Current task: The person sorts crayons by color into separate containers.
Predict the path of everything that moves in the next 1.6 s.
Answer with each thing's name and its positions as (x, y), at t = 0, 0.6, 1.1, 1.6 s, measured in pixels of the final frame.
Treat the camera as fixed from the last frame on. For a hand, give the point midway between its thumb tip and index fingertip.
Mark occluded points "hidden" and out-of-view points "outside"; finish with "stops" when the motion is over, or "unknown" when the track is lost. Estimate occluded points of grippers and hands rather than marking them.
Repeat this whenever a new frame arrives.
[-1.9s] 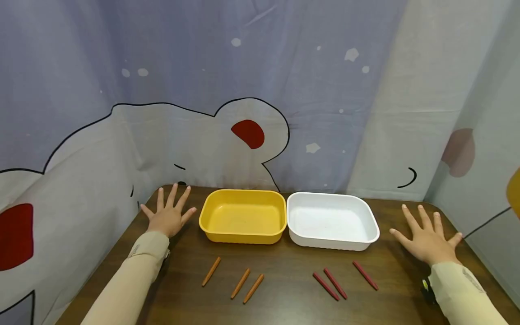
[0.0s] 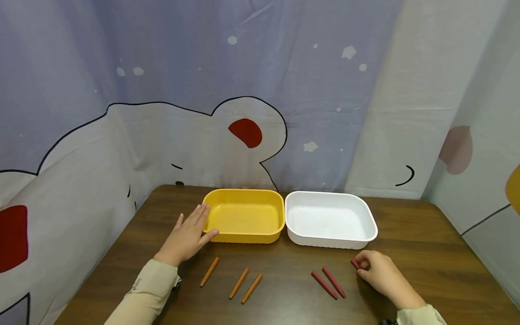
red crayon: (357, 265) (352, 257) (346, 240) (337, 227)
right hand: (351, 264) (347, 257) (340, 242) (329, 222)

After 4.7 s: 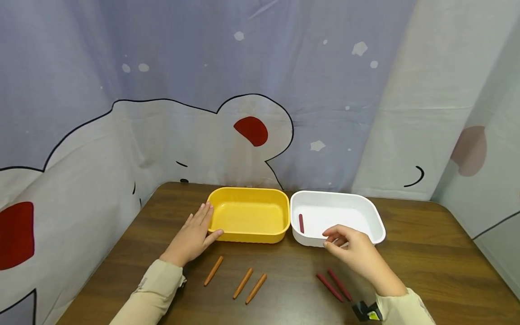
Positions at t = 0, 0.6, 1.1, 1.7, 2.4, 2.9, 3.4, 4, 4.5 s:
red crayon: (340, 285) (340, 285) (339, 284) (334, 274) (332, 266) (332, 256) (329, 233) (321, 219) (319, 220)
right hand: (320, 238) (327, 262) (327, 273) (329, 273) (326, 264) (321, 243) (321, 223) (313, 209) (312, 213)

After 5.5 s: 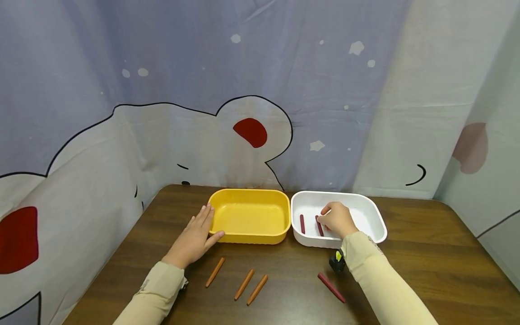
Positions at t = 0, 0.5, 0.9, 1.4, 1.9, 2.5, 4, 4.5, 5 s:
red crayon: (331, 288) (331, 288) (331, 288) (331, 288) (331, 288) (322, 278) (324, 269) (329, 265) (334, 243)
right hand: (317, 217) (316, 213) (316, 218) (321, 236) (319, 261) (318, 276) (320, 269) (320, 256) (325, 233)

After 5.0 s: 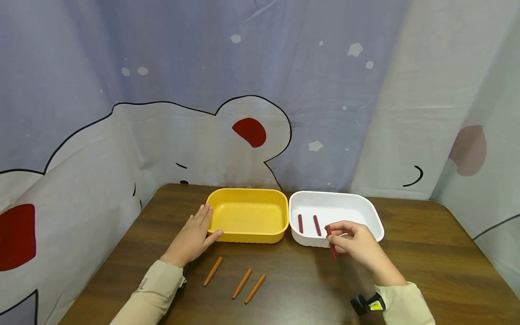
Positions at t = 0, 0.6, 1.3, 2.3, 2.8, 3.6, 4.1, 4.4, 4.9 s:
red crayon: (331, 243) (335, 221) (333, 221) (336, 226) stops
right hand: (323, 233) (329, 212) (327, 215) (332, 224) (330, 217) (307, 225) (278, 253) (265, 264) (253, 281)

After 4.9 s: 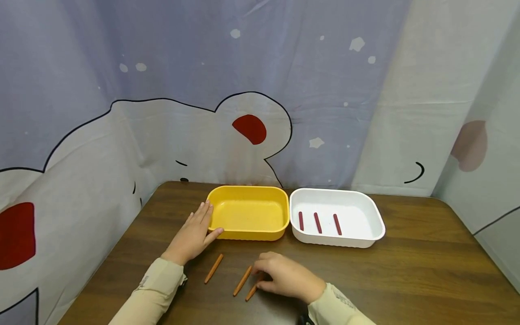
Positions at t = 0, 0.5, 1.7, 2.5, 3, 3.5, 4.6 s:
orange crayon: (254, 289) (254, 289) (257, 254) (253, 219) (245, 210) (238, 212) (216, 215)
right hand: (253, 279) (251, 284) (255, 255) (249, 217) (241, 207) (234, 209) (235, 208)

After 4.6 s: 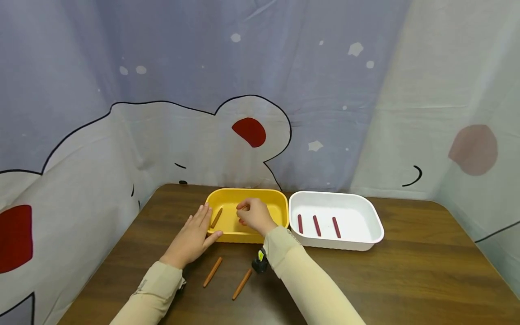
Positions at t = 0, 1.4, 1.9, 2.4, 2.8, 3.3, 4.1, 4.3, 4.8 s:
orange crayon: (242, 284) (242, 284) (241, 286) (240, 286) (237, 281) (237, 250) (244, 214) (241, 212) hidden
right hand: (235, 210) (237, 264) (239, 280) (239, 282) (237, 278) (237, 253) (241, 214) (238, 211) unknown

